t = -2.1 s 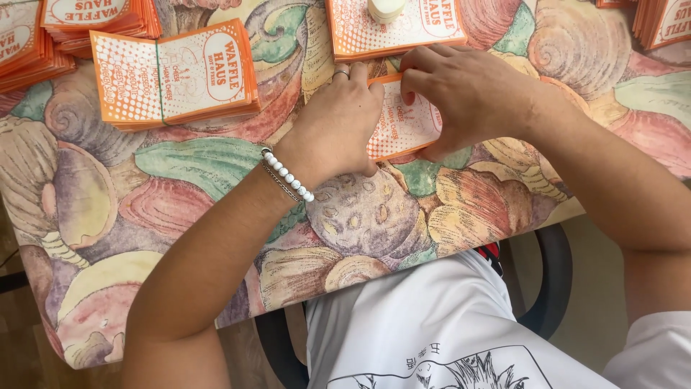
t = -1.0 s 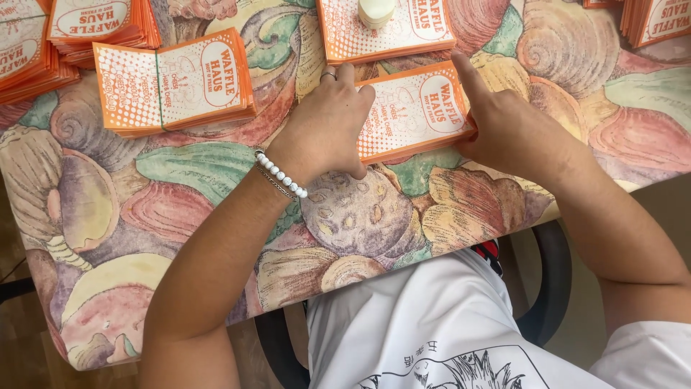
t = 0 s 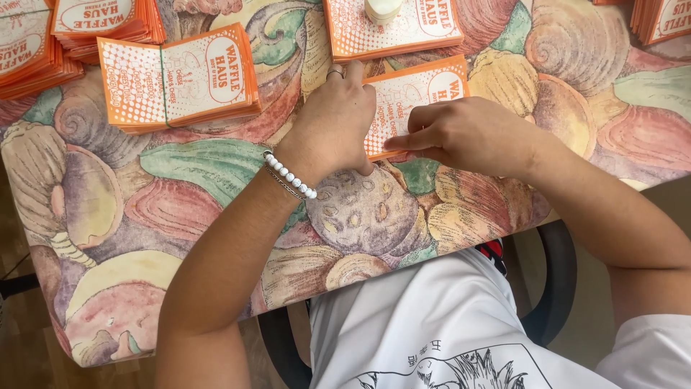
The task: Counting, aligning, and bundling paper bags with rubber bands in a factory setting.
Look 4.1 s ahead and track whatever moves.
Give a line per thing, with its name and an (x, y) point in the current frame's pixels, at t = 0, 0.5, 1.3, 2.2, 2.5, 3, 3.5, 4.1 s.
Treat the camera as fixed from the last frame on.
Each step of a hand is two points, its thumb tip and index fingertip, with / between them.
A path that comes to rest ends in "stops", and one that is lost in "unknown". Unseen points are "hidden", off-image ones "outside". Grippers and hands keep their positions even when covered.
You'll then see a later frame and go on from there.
left hand: (370, 176)/(360, 116) (366, 158)/(367, 147) (365, 180)/(393, 149) (361, 180)/(391, 152) (361, 173)/(383, 155) (388, 173)/(368, 111) (379, 174)/(359, 81) (373, 181)/(371, 80)
right hand: (418, 149)/(386, 148) (424, 146)/(377, 153) (458, 141)/(426, 143) (475, 123)/(475, 114) (430, 154)/(426, 113) (429, 153)/(434, 109) (454, 159)/(430, 35) (463, 141)/(457, 42)

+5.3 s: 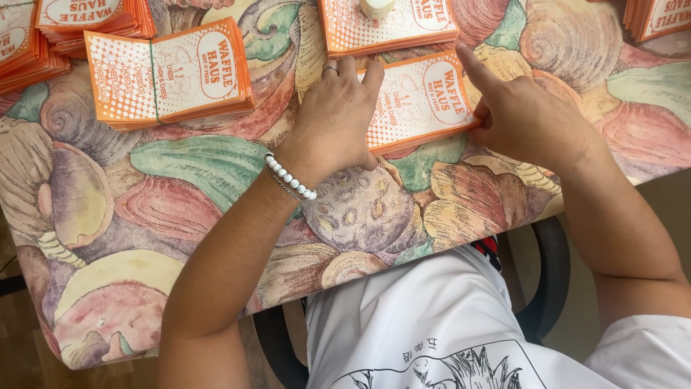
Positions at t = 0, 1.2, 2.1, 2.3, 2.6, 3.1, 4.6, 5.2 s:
stack of orange and white paper bags: (406, 105) (398, 103) (397, 105) (392, 107) (399, 109) stops
left hand: (372, 170)/(373, 74) (365, 140)/(373, 94) (366, 150)/(359, 93) (366, 150)/(359, 94) (368, 150)/(361, 93) (367, 152)/(363, 96) (367, 176)/(359, 114) (368, 175)/(364, 107)
right hand: (481, 131)/(458, 47) (410, 149)/(366, 152) (402, 129)/(382, 102) (382, 112)/(369, 83) (416, 96)/(398, 75) (457, 66)/(457, 51) (496, 123)/(475, 28) (485, 133)/(452, 44)

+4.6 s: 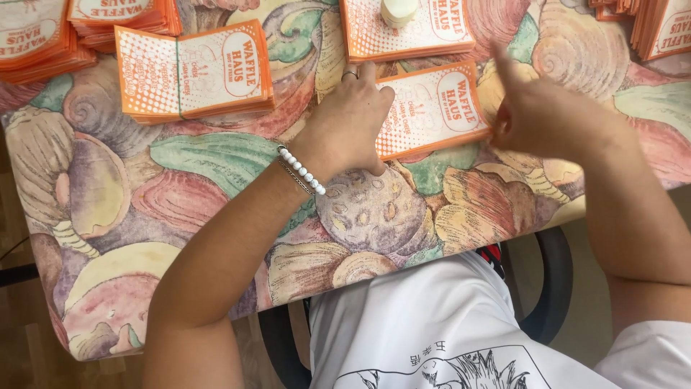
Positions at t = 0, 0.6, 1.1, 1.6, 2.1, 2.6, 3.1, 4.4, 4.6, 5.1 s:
left hand: (381, 178)/(376, 117) (381, 177)/(380, 111) (381, 177)/(378, 118) (406, 172)/(397, 121) (397, 150)/(388, 95) (395, 149)/(385, 107) (399, 146)/(381, 114) (395, 166)/(382, 112) (410, 124)/(406, 106) (410, 143)/(403, 91)
right hand: (510, 131)/(492, 40) (498, 140)/(469, 54) (457, 152)/(420, 149) (433, 160)/(407, 152) (448, 139)/(428, 137) (471, 132)/(463, 121) (458, 153)/(457, 127) (422, 150)/(398, 155) (428, 148)/(398, 156) (462, 141)/(430, 141)

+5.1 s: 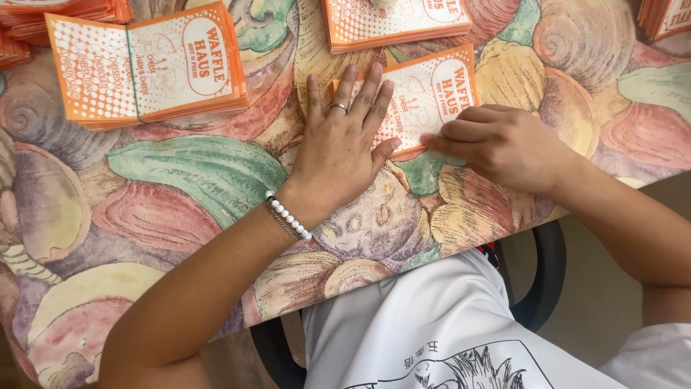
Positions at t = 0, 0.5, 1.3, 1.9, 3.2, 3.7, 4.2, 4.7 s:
left hand: (402, 141)/(393, 82) (400, 140)/(391, 81) (400, 140)/(384, 91) (387, 137)/(366, 94) (377, 151)/(358, 86) stops
right hand: (459, 136)/(424, 138) (446, 122)/(418, 80) (459, 73)/(452, 61) (447, 145)/(411, 146) (401, 86)/(374, 74) (431, 149)/(409, 151) (488, 141)/(473, 138) (382, 94)/(369, 62)

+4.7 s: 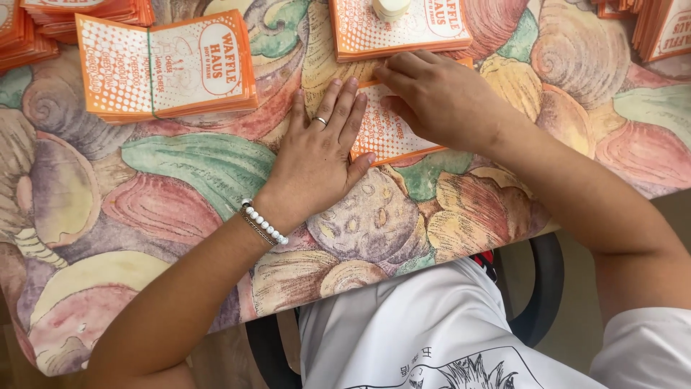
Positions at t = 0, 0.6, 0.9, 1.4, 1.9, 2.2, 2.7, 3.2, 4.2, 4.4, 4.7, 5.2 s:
stack of orange and white paper bags: (405, 119) (419, 122) (417, 42) (404, 72) outside (305, 7) outside outside (405, 7) (395, 26) (396, 20) (392, 29)
stack of orange and white paper bags: (401, 21) (401, 21) (401, 21) (401, 21) (401, 21) (401, 21) (401, 21) (401, 21) outside (393, 13) (392, 2) (390, 9)
small cream-white bottle: (391, 8) (391, 8) (391, 8) (391, 8) outside outside outside stops
left hand: (378, 156)/(365, 94) (379, 151)/(335, 76) (353, 111)/(302, 25) (378, 102)/(378, 80) (274, 6)/(269, 6) (291, 11)/outside outside outside (348, 39)/(337, 21) (346, 54)/(328, 10) (340, 53)/(329, 54) (338, 65)/(324, 71)
right hand: (385, 101)/(374, 70) (394, 97)/(415, 90) (459, 12)/outside (426, 99)/(424, 56) (388, 15)/outside outside (435, 26)/outside outside (446, 29)/outside (437, 42)/outside (427, 26)/outside (449, 18)/outside

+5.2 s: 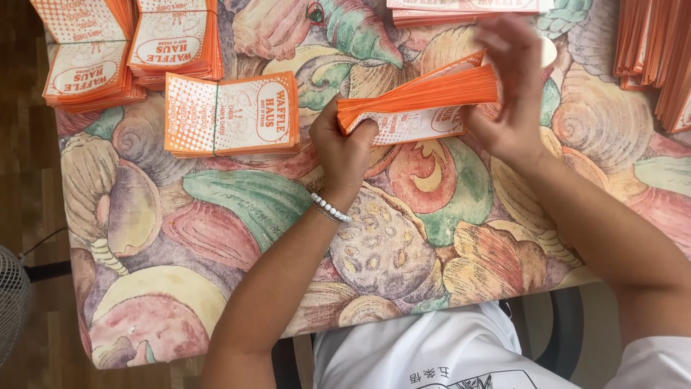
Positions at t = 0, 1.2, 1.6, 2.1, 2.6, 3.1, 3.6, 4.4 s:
stack of orange and white paper bags: (419, 106) (386, 122) (400, 132) (380, 91) (417, 103) (416, 111) (417, 117) (414, 117)
stack of orange and white paper bags: (419, 89) (386, 112) (398, 119) (377, 67) (415, 87) (416, 94) (415, 107) (414, 96)
left hand: (370, 126)/(358, 132) (368, 131)/(370, 113) (363, 131)/(368, 123) (371, 108)/(351, 73) (395, 136)/(380, 129) (415, 165)/(343, 68) (428, 145)/(417, 84) (404, 113)/(394, 71)
right hand: (468, 103)/(492, 27) (390, 122)/(399, 122) (425, 118)/(414, 104) (419, 109)/(411, 91) (446, 111)/(431, 46) (446, 117)/(432, 88) (442, 112)/(438, 90) (451, 87)/(447, 75)

